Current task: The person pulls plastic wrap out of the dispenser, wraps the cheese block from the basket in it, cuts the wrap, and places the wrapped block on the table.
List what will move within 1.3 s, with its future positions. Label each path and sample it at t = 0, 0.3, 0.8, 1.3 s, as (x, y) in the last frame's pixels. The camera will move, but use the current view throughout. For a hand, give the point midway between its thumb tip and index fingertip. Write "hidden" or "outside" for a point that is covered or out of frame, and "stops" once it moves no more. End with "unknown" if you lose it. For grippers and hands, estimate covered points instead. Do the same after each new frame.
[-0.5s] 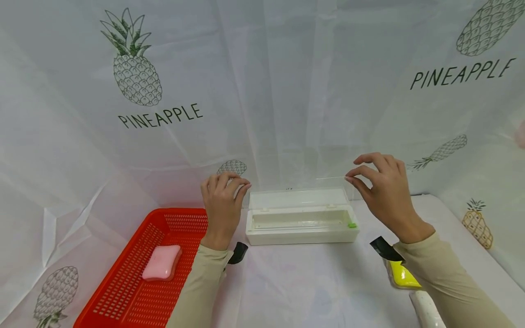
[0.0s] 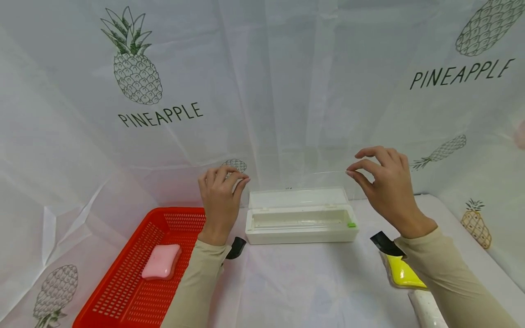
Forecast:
left hand: (248, 178) (247, 174) (246, 169) (244, 164)
right hand: (354, 174) (354, 169) (356, 164) (358, 157)

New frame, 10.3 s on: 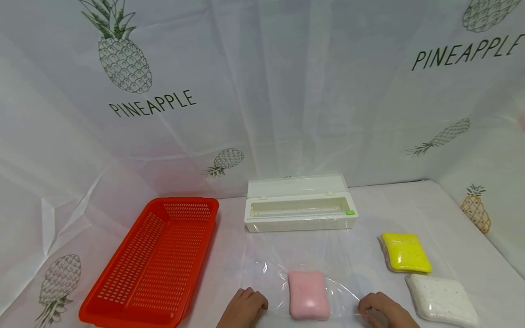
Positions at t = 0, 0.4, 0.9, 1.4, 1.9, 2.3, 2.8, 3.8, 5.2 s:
pink cheese block: (308, 294) (308, 294) (307, 293) (307, 288) (309, 271) (304, 259) (300, 249) (300, 245) (309, 244)
clear plastic wrap sheet: (304, 273) (303, 273) (302, 270) (302, 267) (301, 254) (302, 246) stops
left hand: (266, 317) (268, 310) (302, 316) (299, 304) (305, 281) (306, 270) (303, 259) (301, 249) (321, 241)
right hand: (363, 323) (358, 310) (319, 318) (316, 300) (315, 267) (307, 252) (306, 253) (304, 248) (348, 216)

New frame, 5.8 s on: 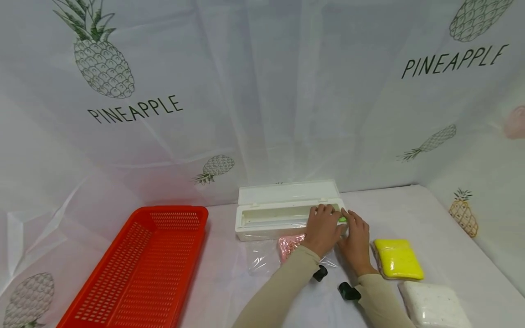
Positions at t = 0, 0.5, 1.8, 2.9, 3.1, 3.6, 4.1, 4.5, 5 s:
green sliding cutter of the dispenser: (342, 220) (341, 219) (329, 221) (324, 220) (313, 221) (292, 223) (256, 224) (243, 225) (240, 225)
left hand: (347, 221) (343, 220) (332, 223) (326, 224) (315, 224) (293, 226) (257, 228) (241, 229) (248, 229)

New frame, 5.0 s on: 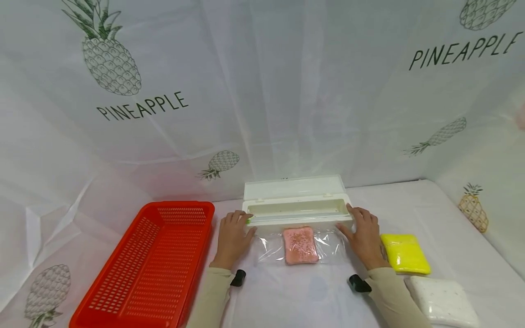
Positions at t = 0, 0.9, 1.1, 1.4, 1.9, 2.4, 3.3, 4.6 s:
pink cheese block: (300, 246) (300, 246) (300, 246) (299, 248) (300, 255) (301, 254) (303, 263) (303, 273)
clear plastic wrap sheet: (300, 245) (301, 246) (300, 247) (299, 249) (300, 255) (301, 255) (302, 265) (303, 267)
left hand: (254, 224) (262, 228) (261, 232) (260, 245) (259, 254) (297, 253) (300, 267) (301, 295)
right hand: (348, 217) (342, 229) (340, 233) (343, 244) (348, 254) (315, 249) (314, 276) (318, 300)

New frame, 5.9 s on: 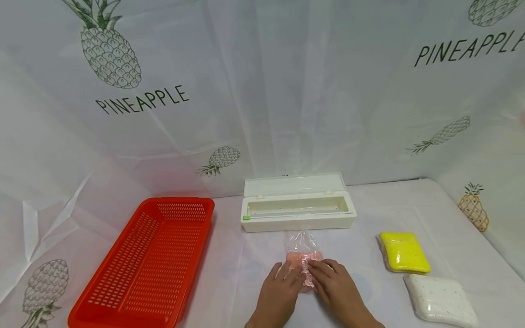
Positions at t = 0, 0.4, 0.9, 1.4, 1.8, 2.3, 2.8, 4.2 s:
pink cheese block: (304, 272) (304, 272) (305, 272) (306, 277) (307, 283) (307, 284) (308, 282) (307, 289)
clear plastic wrap sheet: (304, 260) (304, 260) (305, 261) (306, 265) (307, 269) (306, 270) (307, 269) (307, 287)
left hand: (305, 288) (304, 290) (304, 288) (304, 296) (308, 301) (301, 283) (296, 271) (304, 294)
right hand: (310, 276) (314, 285) (314, 287) (313, 291) (313, 294) (317, 279) (320, 265) (319, 289)

